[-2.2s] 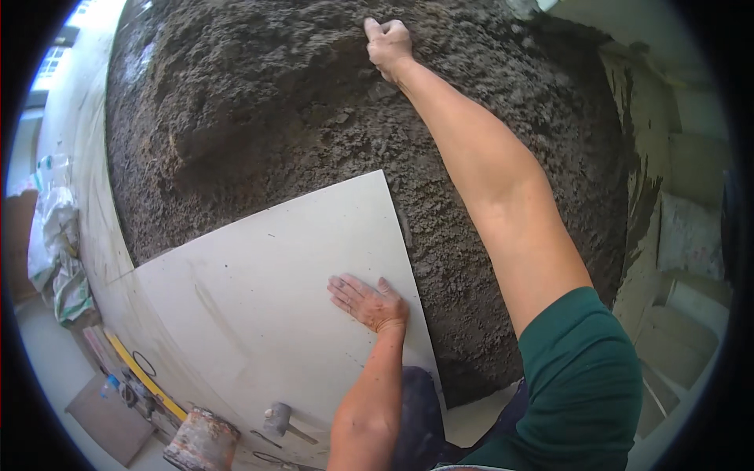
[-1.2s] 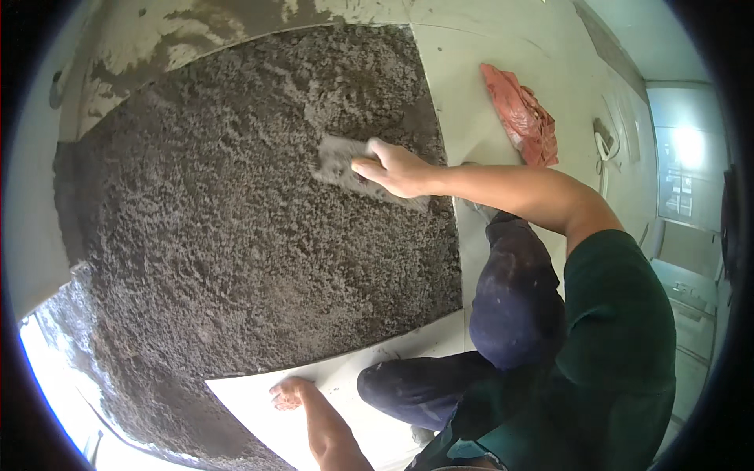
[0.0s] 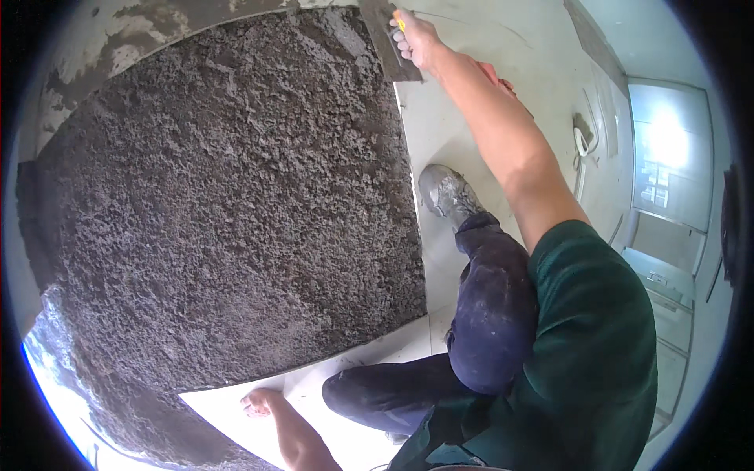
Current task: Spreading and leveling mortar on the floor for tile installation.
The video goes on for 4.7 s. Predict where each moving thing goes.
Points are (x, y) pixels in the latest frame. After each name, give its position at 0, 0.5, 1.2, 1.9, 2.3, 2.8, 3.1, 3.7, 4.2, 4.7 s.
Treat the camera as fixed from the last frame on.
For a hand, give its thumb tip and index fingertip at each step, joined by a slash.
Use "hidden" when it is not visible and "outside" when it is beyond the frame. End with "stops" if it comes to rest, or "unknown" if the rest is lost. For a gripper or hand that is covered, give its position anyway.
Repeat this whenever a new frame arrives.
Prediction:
rectangular steel trowel with yellow handle: (391, 38) (379, 51) (378, 151) (434, 106) (269, 197) (139, 395) (128, 403) (292, 292) (435, 139) (433, 107)
left hand: (241, 403)/(246, 409) (242, 403)/(250, 411) (239, 403)/(246, 413) (238, 397)/(245, 405) (214, 400)/(219, 411) (227, 403)/(240, 420) (228, 409)/(243, 424) (220, 414)/(235, 429) (250, 398)/(263, 408) (251, 401)/(260, 413)
right hand: (392, 16)/(388, 27) (386, 34)/(381, 43) (386, 166)/(389, 148) (435, 83)/(432, 98) (272, 207)/(282, 201) (138, 401)/(139, 390) (130, 408)/(132, 398) (288, 262)/(295, 274) (456, 130)/(447, 140) (452, 91)/(444, 104)

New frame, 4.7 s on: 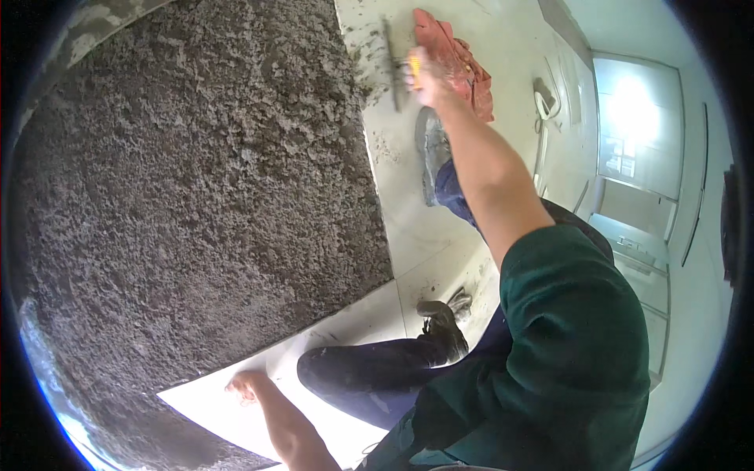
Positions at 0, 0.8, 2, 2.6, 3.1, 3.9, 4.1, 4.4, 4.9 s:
rectangular steel trowel with yellow handle: (397, 66) (368, 145) (378, 196) (359, 192) (286, 143) (294, 20) (183, 68) (196, 183) (182, 35)
right hand: (417, 49)/(409, 63) (374, 108)/(378, 130) (392, 182)/(383, 192) (358, 184)/(363, 190) (251, 172)/(272, 169) (261, 18)/(276, 31) (164, 108)/(187, 103) (200, 201)/(211, 183) (139, 44)/(164, 40)

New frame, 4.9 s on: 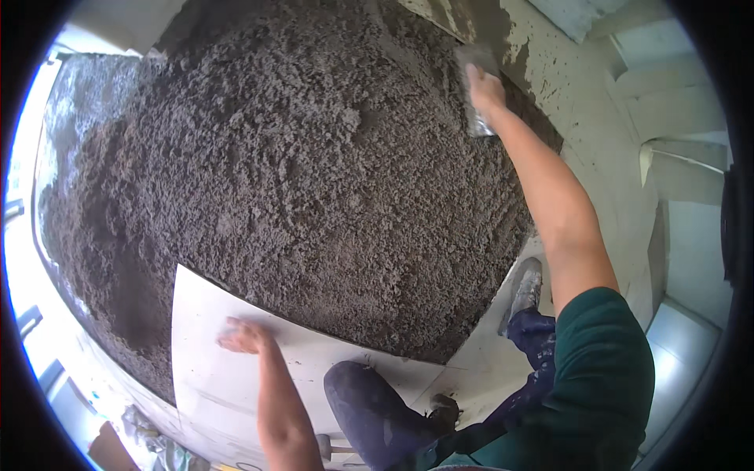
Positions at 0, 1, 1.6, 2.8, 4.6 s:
rectangular steel trowel with yellow handle: (481, 89) (411, 52) (528, 146) (321, 2) (250, 181)
left hand: (227, 318)/(218, 337) (220, 305)/(211, 325) (209, 304)/(203, 324) (224, 308)/(214, 327) (232, 311)/(218, 330)
right hand: (459, 61)/(462, 74) (410, 28)/(405, 42) (537, 125)/(522, 135) (306, 8)/(322, 4) (261, 204)/(270, 187)

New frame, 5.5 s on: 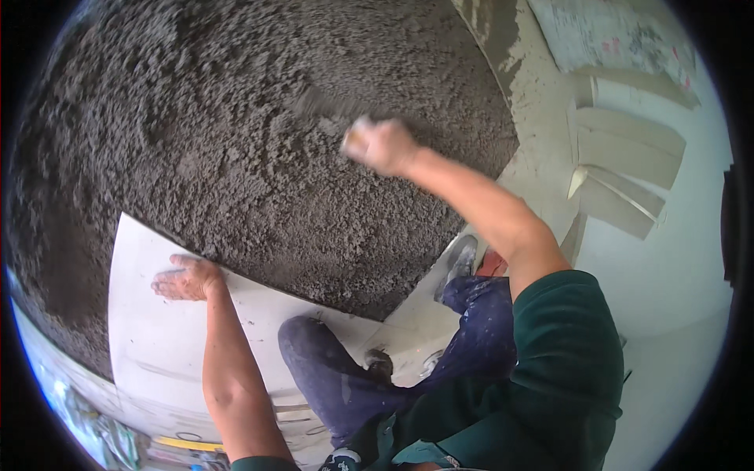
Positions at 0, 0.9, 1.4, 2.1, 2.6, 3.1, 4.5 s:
rectangular steel trowel with yellow handle: (352, 120) (446, 120) (490, 161) (322, 118) (263, 142) (237, 49) (135, 163)
right hand: (347, 141)/(361, 131) (443, 123)/(437, 139) (505, 146)/(493, 151) (283, 125)/(296, 130) (268, 171)/(284, 153) (209, 72)/(234, 66) (117, 162)/(136, 152)

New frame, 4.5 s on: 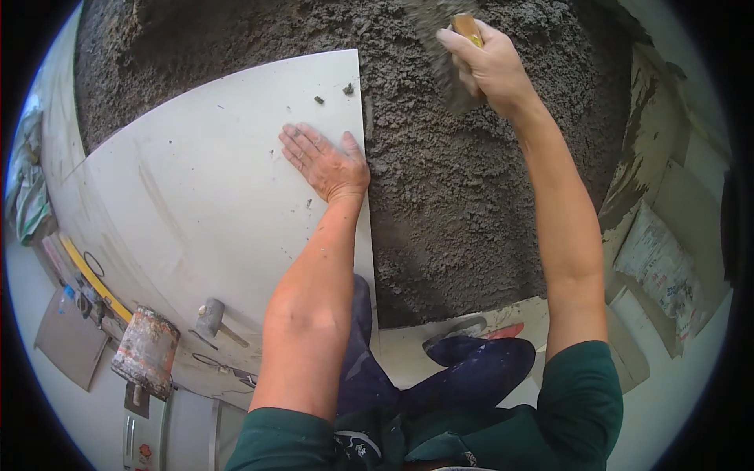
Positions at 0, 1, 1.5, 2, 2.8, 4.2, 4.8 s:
rectangular steel trowel with yellow handle: (450, 49) (460, 77) (444, 79) (498, 165) (490, 206) (463, 232) (514, 218)
right hand: (451, 31)/(453, 44) (451, 90)/(464, 84) (449, 98)/(459, 86) (484, 187)/(494, 180) (468, 226)/(477, 218) (462, 257)/(468, 249) (529, 210)/(515, 205)

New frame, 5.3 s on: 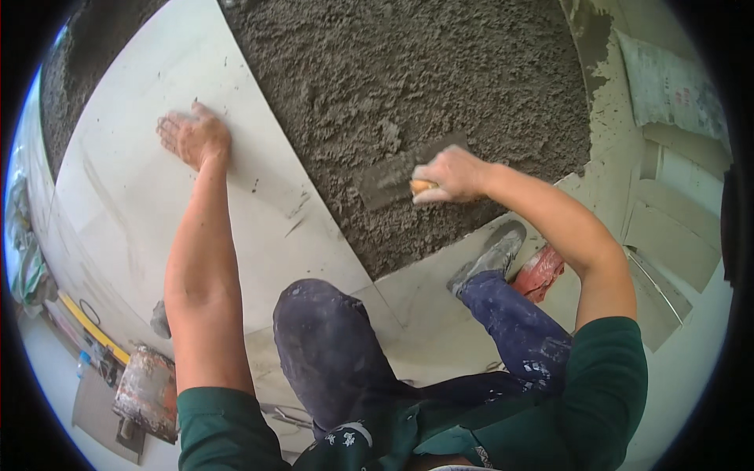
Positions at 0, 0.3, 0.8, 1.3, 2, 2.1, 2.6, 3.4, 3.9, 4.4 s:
rectangular steel trowel with yellow handle: (412, 173) (407, 173) (396, 173) (423, 229) (573, 183) (565, 163) (593, 148) (602, 137) (594, 83) (628, 172)
left hand: (199, 102)/(168, 113) (199, 95)/(167, 106) (193, 96)/(163, 107) (199, 106)/(175, 110) (197, 107)/(171, 113) (196, 118)/(172, 125) (216, 141)/(189, 144) (228, 146)/(199, 151) (225, 146)/(198, 150) (220, 145)/(195, 147)
right hand: (415, 190)/(428, 175) (371, 47)/(379, 48) (402, 200)/(412, 181) (431, 249)/(440, 234) (592, 180)/(579, 178) (587, 161)/(575, 164) (606, 142)/(595, 142) (611, 119)/(606, 128) (597, 72)/(594, 81) (640, 163)/(633, 171)

